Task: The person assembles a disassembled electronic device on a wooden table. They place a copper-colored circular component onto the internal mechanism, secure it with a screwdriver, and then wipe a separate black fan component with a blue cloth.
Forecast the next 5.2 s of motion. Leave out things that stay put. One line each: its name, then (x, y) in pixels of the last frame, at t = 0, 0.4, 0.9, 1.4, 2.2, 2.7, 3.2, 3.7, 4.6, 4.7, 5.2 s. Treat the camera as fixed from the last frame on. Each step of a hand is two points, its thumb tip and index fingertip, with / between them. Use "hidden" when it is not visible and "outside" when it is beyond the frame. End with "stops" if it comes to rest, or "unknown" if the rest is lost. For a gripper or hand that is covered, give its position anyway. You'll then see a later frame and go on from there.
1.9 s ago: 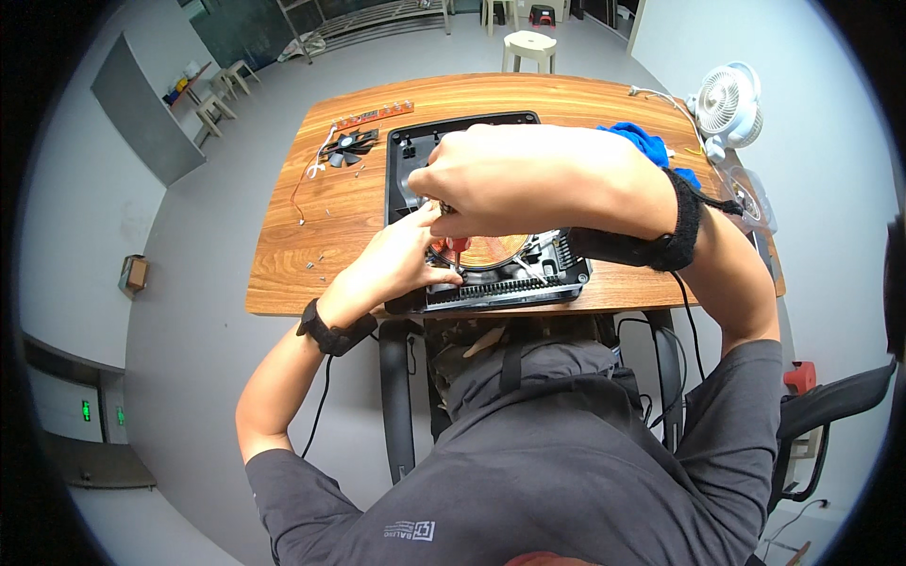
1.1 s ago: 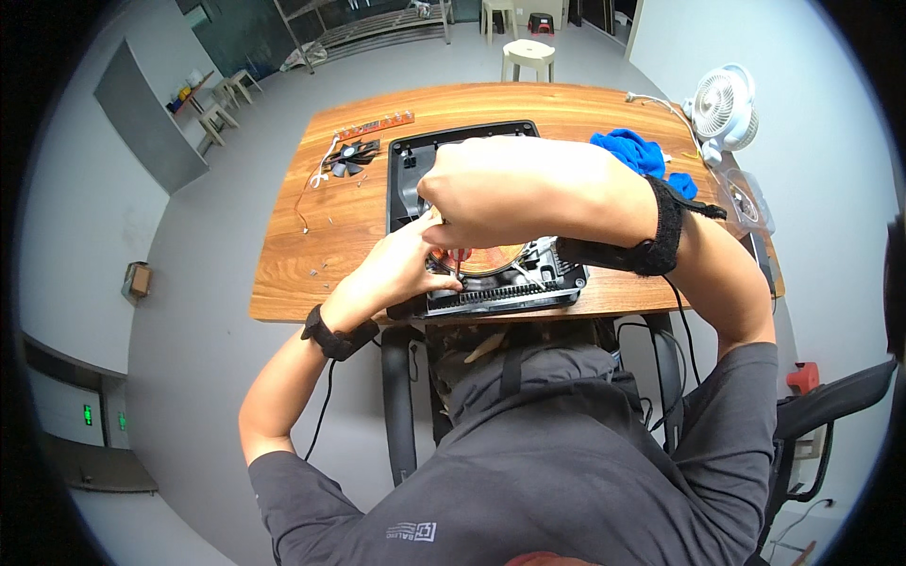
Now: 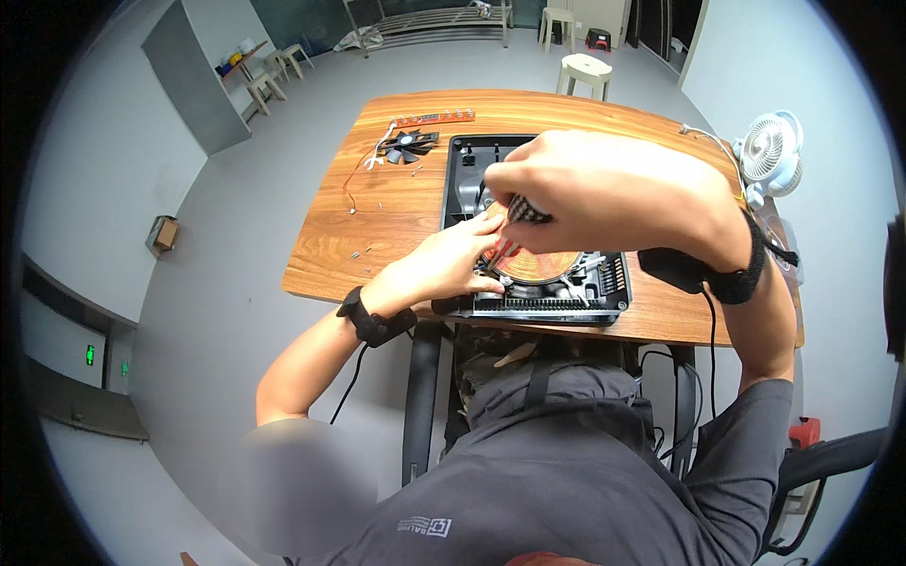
stars-and-stripes screwdriver: (511, 229) (531, 186) (541, 169) (546, 165) (536, 162) (537, 168) (540, 172) (542, 173) (543, 180) (540, 181) (621, 148)
left hand: (500, 292)/(504, 245) (406, 205)/(407, 192) (382, 205)/(375, 203) (377, 197)/(374, 198) (471, 205)/(469, 196) (474, 206)/(471, 197) (479, 209)/(477, 201) (480, 212)/(479, 205) (485, 220)/(495, 195) (482, 217)/(495, 193) (521, 262)/(530, 205)
right hand: (524, 230)/(528, 201) (543, 178)/(548, 157) (546, 158)/(557, 143) (552, 154)/(561, 137) (546, 157)/(556, 137) (548, 159)/(555, 140) (549, 162)/(555, 144) (551, 164)/(559, 145) (553, 175)/(559, 152) (552, 175)/(560, 152) (626, 136)/(637, 125)

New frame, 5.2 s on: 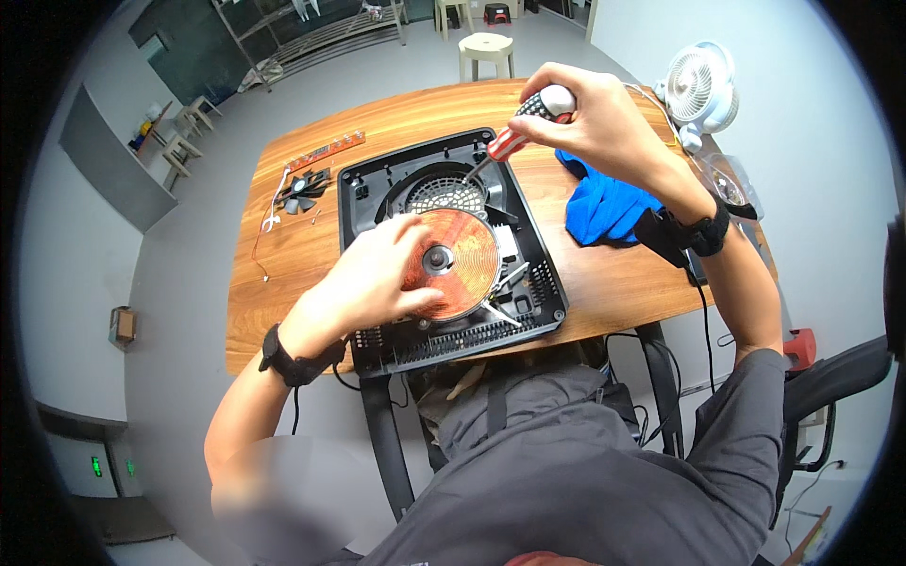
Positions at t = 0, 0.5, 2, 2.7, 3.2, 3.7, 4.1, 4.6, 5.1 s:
stars-and-stripes screwdriver: (510, 140) (514, 134) (496, 163) (486, 168) (478, 175) (475, 178) (489, 169) (483, 172) (481, 177)
left hand: (435, 297)/(429, 230) (467, 310)/(475, 239) unknown
right hand: (512, 125)/(525, 106) (511, 116)/(538, 101) (483, 144)/(503, 128) (461, 163)/(482, 133) (443, 135)/(485, 128) (444, 143)/(474, 134) (469, 128)/(503, 125) (459, 140)/(461, 116) (457, 140)/(450, 116)

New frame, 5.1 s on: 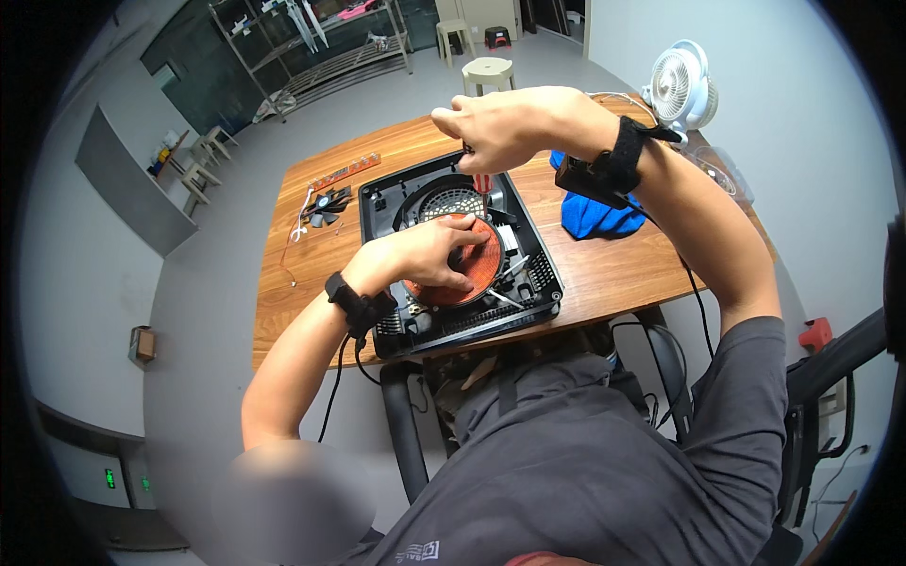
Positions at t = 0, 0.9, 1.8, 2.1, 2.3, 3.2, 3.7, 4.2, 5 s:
stars-and-stripes screwdriver: (481, 180) (480, 176) (484, 175) (485, 175) (487, 174) (489, 173) (482, 175) (476, 154) (456, 184)
left hand: (466, 290)/(484, 236) (467, 293)/(486, 238) (469, 292)/(487, 236) (468, 294)/(485, 238) (469, 292)/(487, 237) (469, 291)/(486, 236) (469, 293)/(485, 238) (468, 290)/(484, 236) (437, 226)/(429, 220)
right hand: (459, 150)/(452, 131) (462, 154)/(478, 139) (472, 159)/(481, 142) (467, 157)/(483, 138) (471, 160)/(483, 139) (479, 158)/(479, 134) (456, 169)/(471, 142) (462, 136)/(480, 119) (460, 171)/(467, 157)

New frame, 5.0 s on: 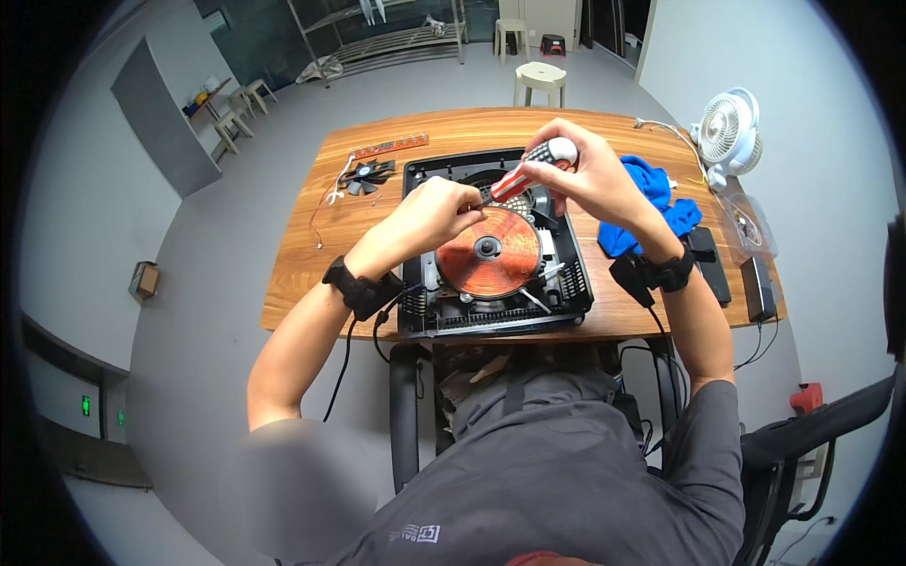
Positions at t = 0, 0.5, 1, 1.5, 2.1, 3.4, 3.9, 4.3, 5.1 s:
stars-and-stripes screwdriver: (515, 180) (428, 190) (432, 187) (440, 195) (468, 191) (561, 229) (562, 206) (566, 201) (573, 222)
left hand: (483, 216)/(475, 209) (427, 229)/(425, 222) (330, 276)/(331, 267) (338, 282)/(337, 275) (344, 278)/(340, 274) (341, 218)/(337, 214) (350, 183)/(361, 175) (355, 179)/(361, 169) (361, 179)/(361, 162)
right hand: (523, 168)/(530, 156) (440, 206)/(442, 191) (478, 192)/(482, 184) (491, 196)/(497, 190) (502, 198)/(503, 187) (601, 273)/(592, 246) (592, 284)/(582, 245) stops

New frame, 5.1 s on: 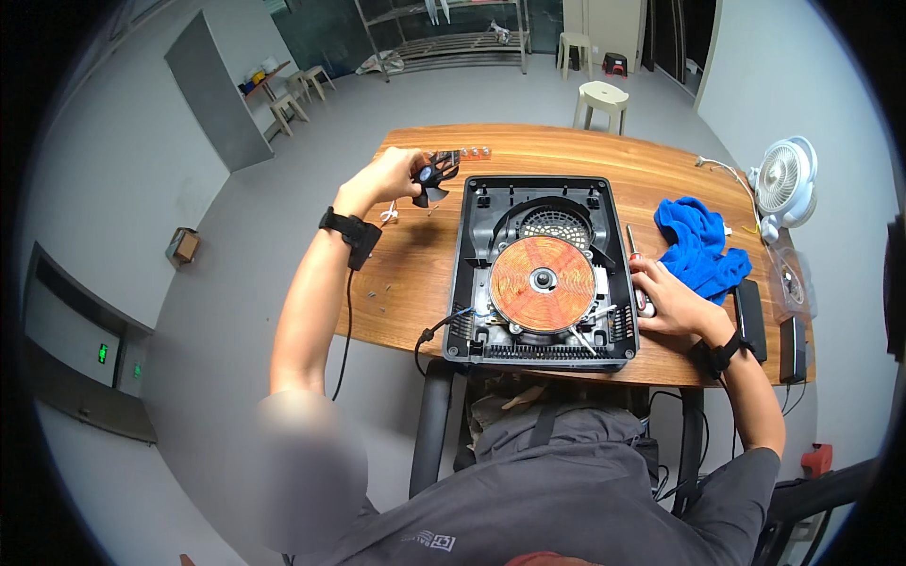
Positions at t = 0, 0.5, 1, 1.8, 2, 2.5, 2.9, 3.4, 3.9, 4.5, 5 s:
stars-and-stripes screwdriver: (638, 277) (638, 280) (639, 275) (653, 304) stops
black cooling fan: (432, 175) (429, 188) (426, 182) (452, 139) (464, 137) (565, 153) (608, 178) (605, 180) (600, 167) (568, 146) (587, 138)
blue cloth: (699, 250) (699, 250) (699, 250) (694, 244) (696, 244) (712, 202) (644, 215) (638, 220) (645, 187) (637, 175) (627, 189)
left hand: (419, 186)/(421, 169) (425, 201)/(419, 184) (423, 194)/(419, 182) (440, 152)/(439, 133) (454, 149)/(449, 127) (540, 162)/(543, 136) (583, 189)/(594, 163) (584, 197)/(588, 172) (584, 181)/(584, 152) (557, 163)/(544, 141) (577, 162)/(558, 142)
right hand: (636, 325)/(630, 284) (637, 324)/(631, 285) (636, 324)/(630, 285) (677, 307)/(663, 261) (678, 298)/(666, 262) (732, 162)/(731, 156) (636, 163)/(635, 138) (613, 185)/(620, 149) (637, 151)/(645, 129) (689, 133)/(656, 122) (668, 134)/(625, 127)

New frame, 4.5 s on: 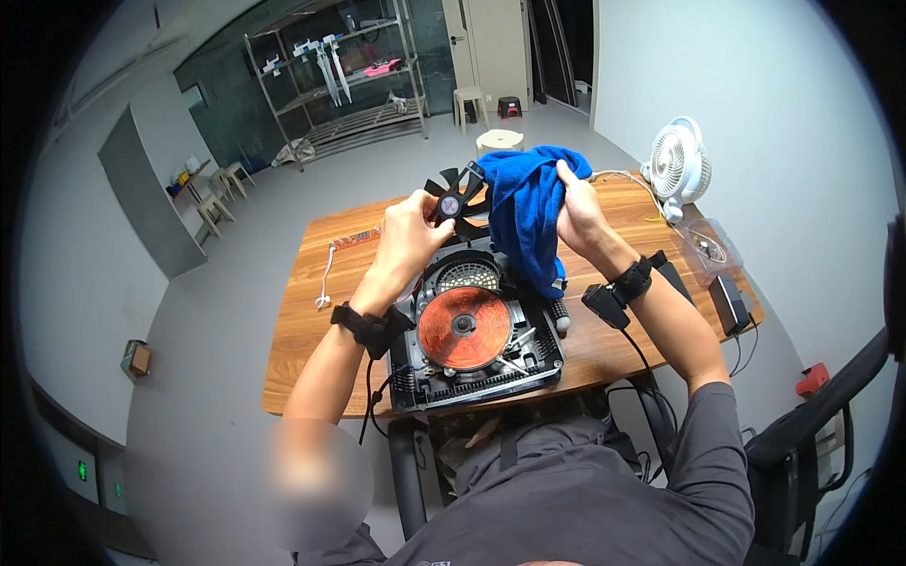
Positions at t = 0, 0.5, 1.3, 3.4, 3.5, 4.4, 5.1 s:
black cooling fan: (454, 205) (466, 194) (473, 210) (452, 195) (457, 196) (475, 227) (486, 239)
blue cloth: (527, 209) (516, 225) (514, 249) (514, 233) (514, 233) (519, 251) (533, 230)
left hand: (452, 221)/(437, 205) (467, 215)/(449, 203) (477, 230)/(454, 216) (453, 213)/(416, 196) (464, 216)/(427, 197) (477, 247)/(462, 177) (477, 258)/(474, 184)
right hand: (560, 158)/(530, 159) (536, 168)/(498, 174) (491, 207)/(479, 192) (504, 188)/(501, 180) (495, 196)/(491, 188) (493, 218)/(476, 199) (532, 185)/(518, 174)

